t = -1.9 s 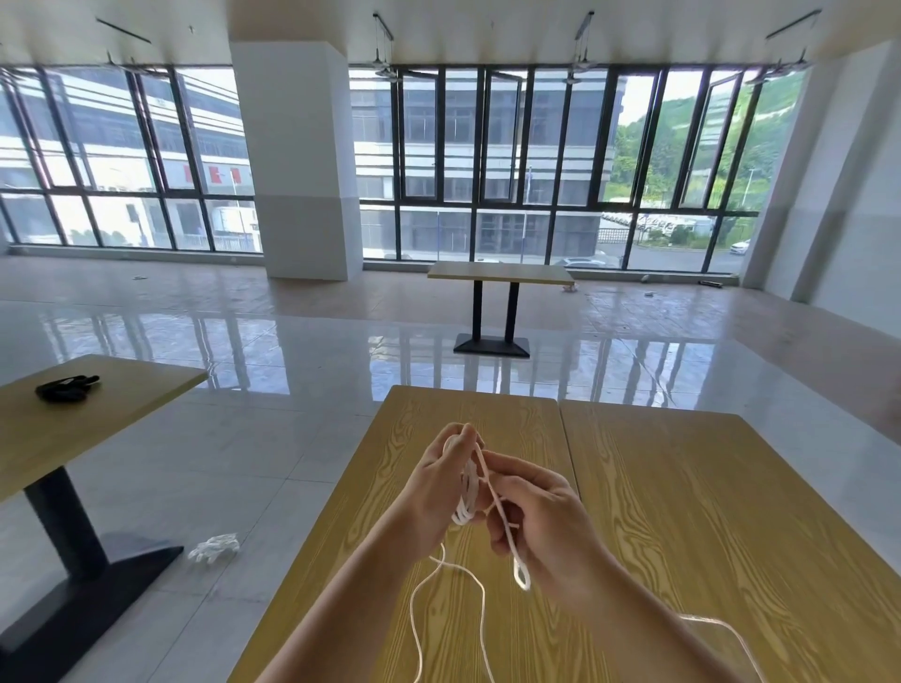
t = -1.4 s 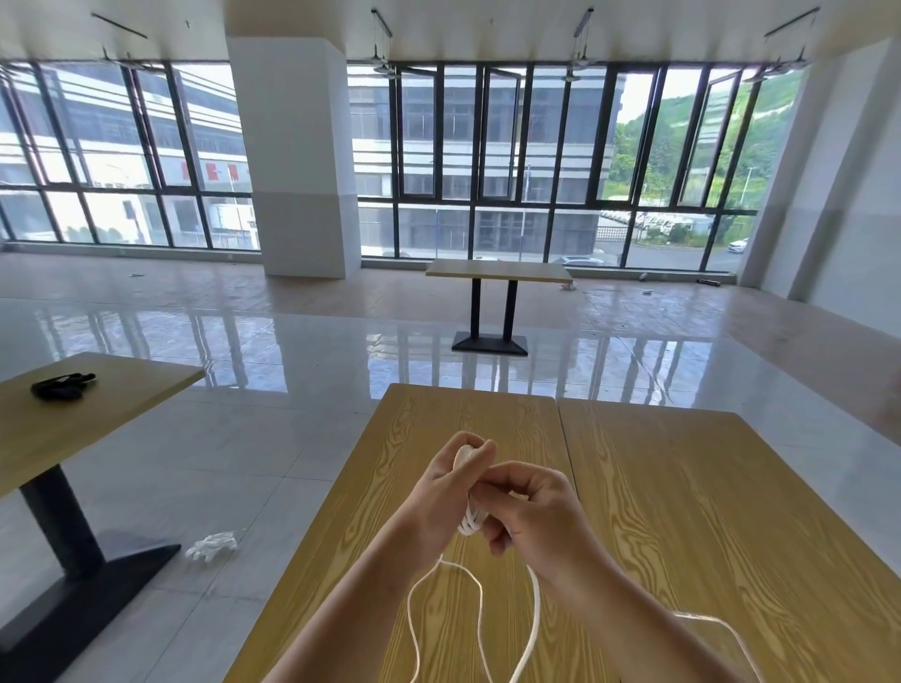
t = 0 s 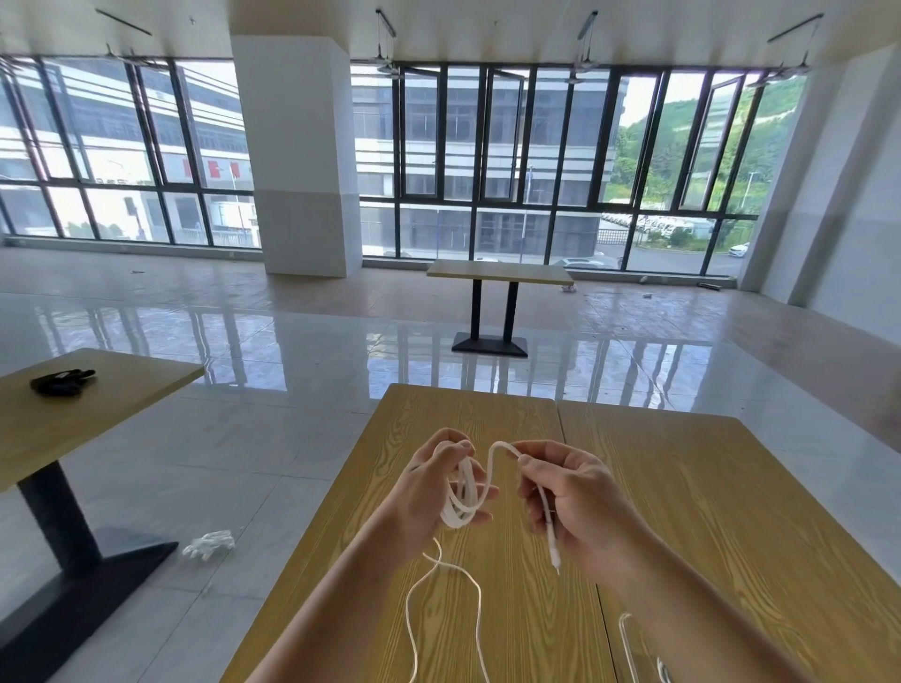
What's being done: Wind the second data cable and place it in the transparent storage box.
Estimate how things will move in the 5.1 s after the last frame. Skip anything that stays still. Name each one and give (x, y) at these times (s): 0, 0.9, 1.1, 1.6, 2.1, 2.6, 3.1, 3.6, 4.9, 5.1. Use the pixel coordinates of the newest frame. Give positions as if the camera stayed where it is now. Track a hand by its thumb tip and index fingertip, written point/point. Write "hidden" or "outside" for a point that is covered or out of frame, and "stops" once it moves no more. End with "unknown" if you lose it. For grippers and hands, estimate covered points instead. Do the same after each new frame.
white data cable: (469, 491) (461, 480) (462, 475) (484, 483) (487, 491) (486, 502) (493, 527) (497, 538) (488, 517) (486, 520)
left hand: (469, 447)/(475, 462) (466, 454)/(463, 443) (464, 448)/(459, 433) (484, 462)/(497, 446) (491, 469)/(499, 452) (486, 470)/(495, 466) (485, 497)/(502, 479) (493, 521)/(492, 500) (459, 488)/(458, 494) (456, 493)/(453, 497)
right hand: (517, 463)/(499, 459) (494, 512)/(474, 497) (511, 506)/(505, 500) (502, 494)/(491, 489) (487, 509)/(475, 496) (493, 505)/(473, 487) (495, 504)/(487, 500) (497, 509)/(493, 512) (526, 527)/(524, 513) (536, 529)/(523, 510)

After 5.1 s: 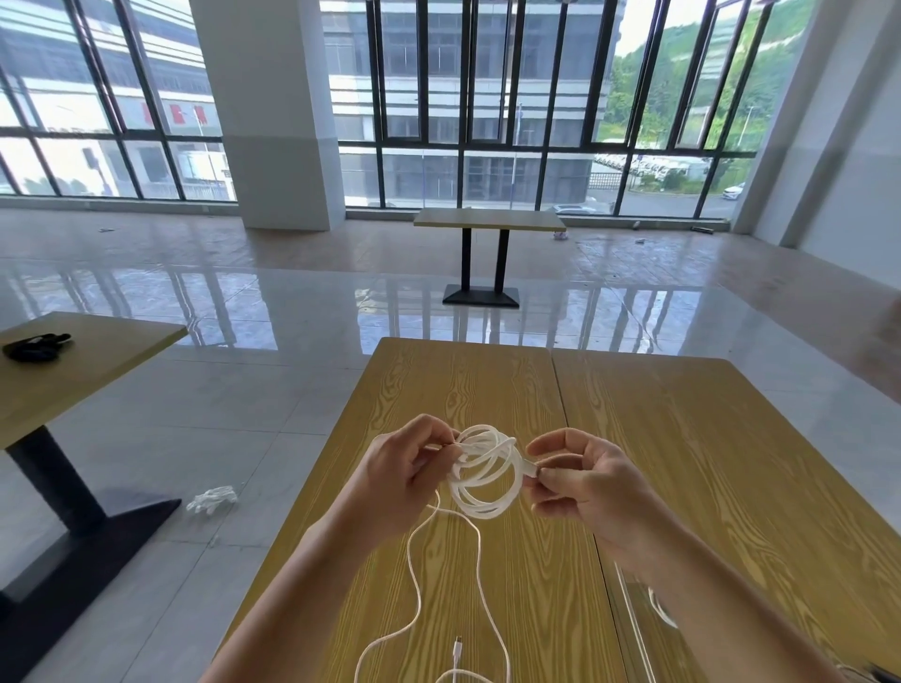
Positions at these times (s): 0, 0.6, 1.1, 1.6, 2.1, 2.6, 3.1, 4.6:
white data cable: (486, 470) (497, 466) (480, 492) (469, 495) (480, 496) (485, 511) (523, 542) (673, 641)
left hand: (454, 445)/(451, 449) (460, 433)/(473, 443) (456, 443)/(474, 455) (442, 442)/(457, 452) (461, 456)/(476, 461) (464, 501)/(467, 490) (503, 532)/(505, 519) (661, 609)/(673, 624)
right hand: (538, 477)/(523, 460) (500, 454)/(502, 436) (470, 483)/(479, 462) (469, 497)/(472, 482) (494, 483)/(491, 478) (502, 501)/(501, 497) (538, 545)/(543, 535) (677, 654)/(684, 654)

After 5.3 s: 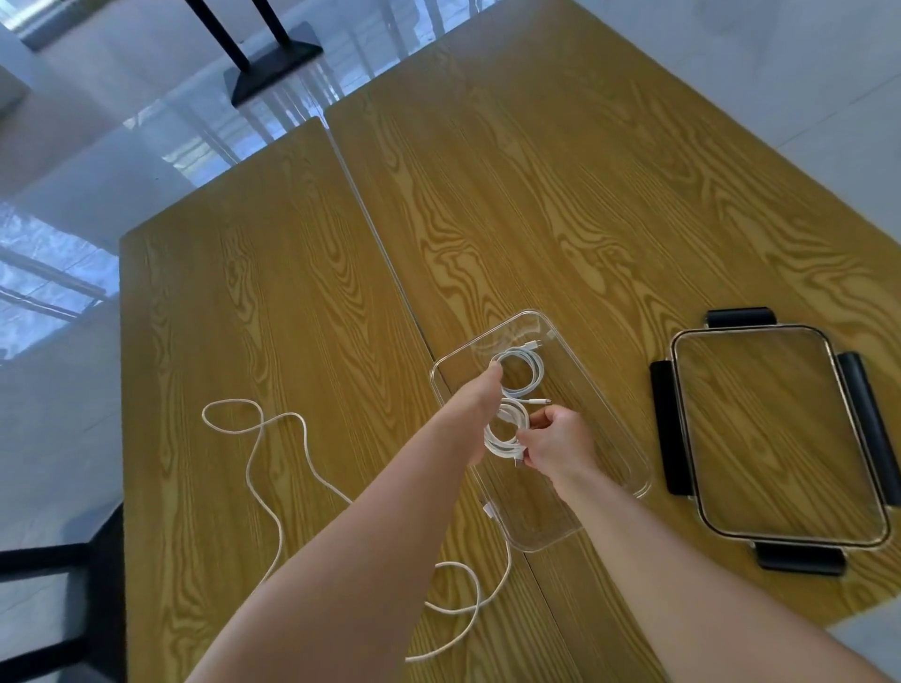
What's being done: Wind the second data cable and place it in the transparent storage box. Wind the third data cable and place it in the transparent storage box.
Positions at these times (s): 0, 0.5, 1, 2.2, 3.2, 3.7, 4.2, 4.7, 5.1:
white data cable: (335, 491) (335, 491) (335, 491) (335, 491) (335, 491) (330, 531) (304, 550) (244, 588) (199, 568)
left hand: (498, 364)/(491, 402) (498, 361)/(490, 402) (494, 358)/(483, 399) (255, 610)/(281, 614) (353, 596)/(369, 595) (326, 636)/(342, 642) (316, 627)/(326, 623) (135, 547)/(128, 507) outside/(9, 530)
right hand: (519, 437)/(521, 432) (532, 433)/(526, 442) (537, 438)/(532, 446) (490, 555)/(477, 558) (513, 578)/(510, 592) (509, 591)/(505, 603) (408, 566)/(404, 541) (223, 544)/(166, 550) (41, 573)/outside

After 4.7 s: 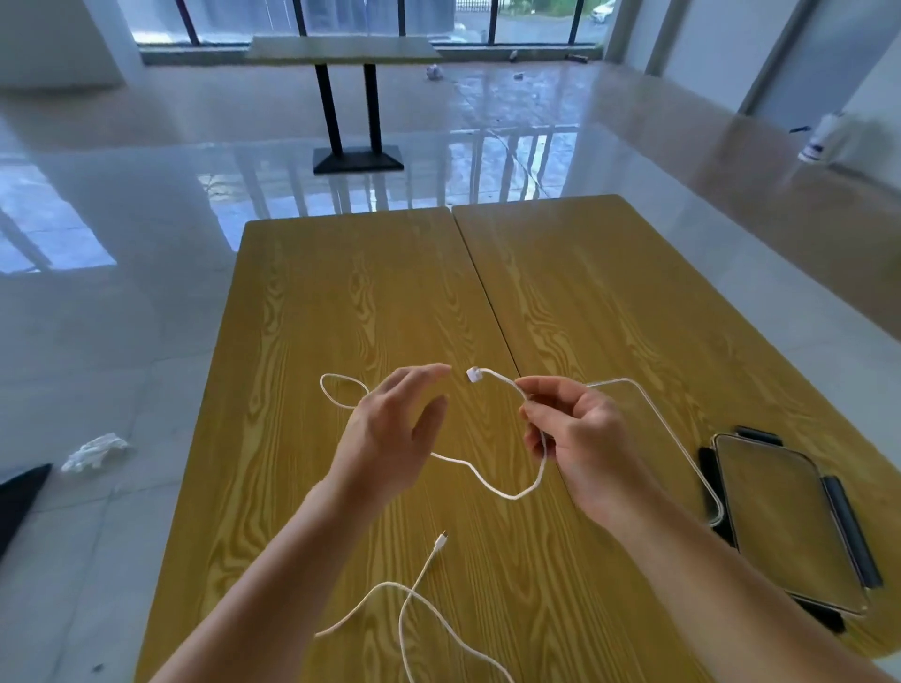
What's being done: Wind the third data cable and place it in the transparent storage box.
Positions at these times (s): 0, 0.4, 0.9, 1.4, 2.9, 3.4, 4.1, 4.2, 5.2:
white data cable: (472, 469) (459, 436) (441, 443) (414, 464) (345, 360) (341, 353) (331, 379) (330, 377) (336, 361)
left hand: (443, 396)/(447, 367) (429, 342)/(438, 335) (379, 302)/(408, 306) (321, 272)/(382, 297) (285, 283)/(348, 298) (271, 280)/(328, 303) (247, 276)/(306, 298) (254, 288)/(311, 309) (257, 279)/(329, 314)
right hand: (524, 408)/(511, 390) (492, 357)/(475, 347) (443, 353)/(414, 357) (385, 406)/(395, 443) (326, 357)/(295, 352) (321, 378)/(301, 396) (404, 356)/(399, 382) (388, 343)/(376, 364) (329, 373)/(304, 378)

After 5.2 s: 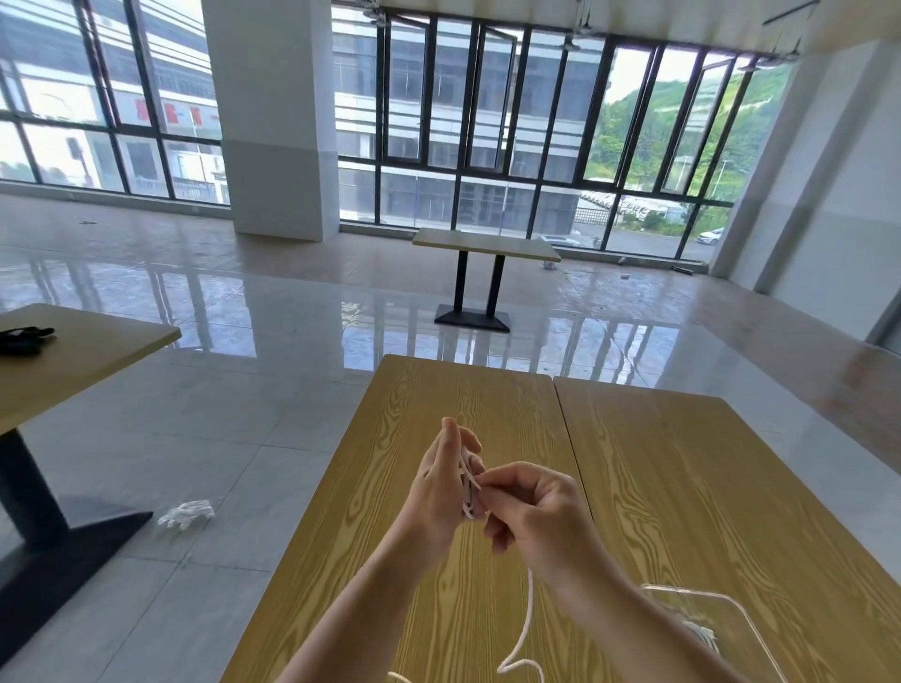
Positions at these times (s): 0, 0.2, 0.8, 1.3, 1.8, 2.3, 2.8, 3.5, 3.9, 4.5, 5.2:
white data cable: (469, 487) (467, 474) (420, 468) (446, 479) (464, 481) (475, 487) (405, 449) (448, 468) (461, 474) (475, 483) (436, 446)
left hand: (455, 417)/(484, 450) (478, 428)/(488, 459) (396, 387)/(429, 410) (434, 418)/(457, 446) (455, 421)/(487, 447) (479, 423)/(493, 456) (381, 383)/(409, 404) (450, 420)/(465, 439) (461, 424)/(476, 438) (473, 428)/(485, 458) (445, 402)/(460, 410)
right hand: (479, 493)/(467, 492) (472, 495)/(467, 497) (525, 553)/(518, 576) (517, 467)/(488, 464) (496, 461)/(481, 458) (473, 494)/(467, 498) (492, 606)/(495, 632) (514, 471)/(496, 487) (498, 470)/(471, 468) (472, 495)/(469, 521) (527, 483)/(520, 507)

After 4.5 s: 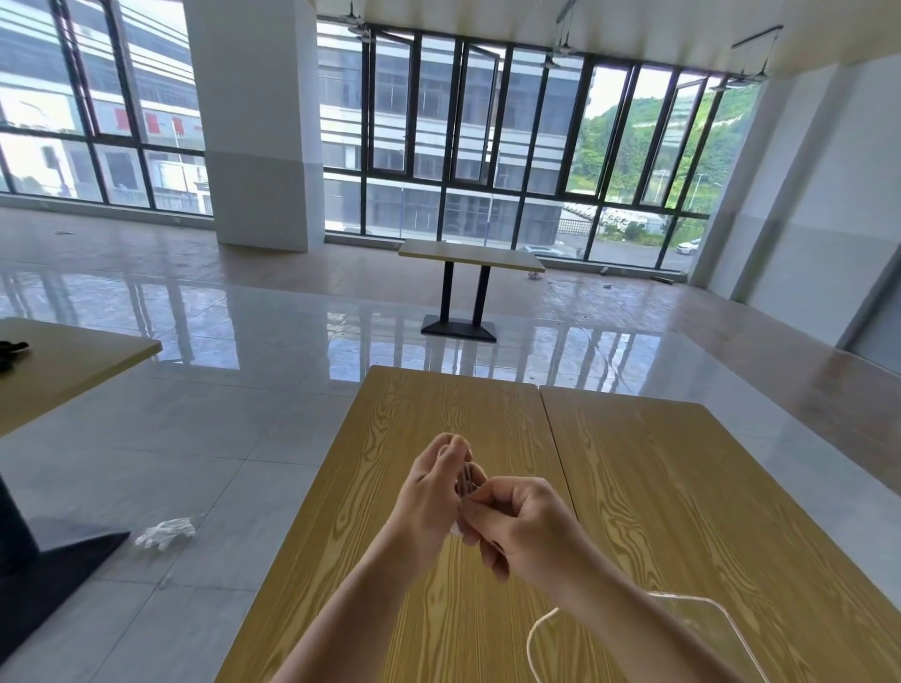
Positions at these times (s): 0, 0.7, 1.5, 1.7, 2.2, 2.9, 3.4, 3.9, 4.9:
white data cable: (463, 493) (424, 457) (459, 485) (457, 480) (465, 490) (396, 434) (445, 459) (455, 478) (458, 466)
left hand: (460, 439)/(472, 468) (433, 413)/(447, 421) (468, 433)/(479, 457) (458, 421)/(476, 450) (463, 416)/(482, 449) (371, 378)/(395, 395) (445, 406)/(464, 429) (464, 426)/(478, 448) (492, 438)/(484, 447)
right hand: (460, 505)/(457, 531) (514, 492)/(507, 516) (501, 454)/(475, 461) (504, 457)/(478, 450) (469, 489)/(455, 482) (497, 571)/(489, 587) (510, 466)/(501, 485) (518, 456)/(491, 457) (460, 493)/(455, 506)

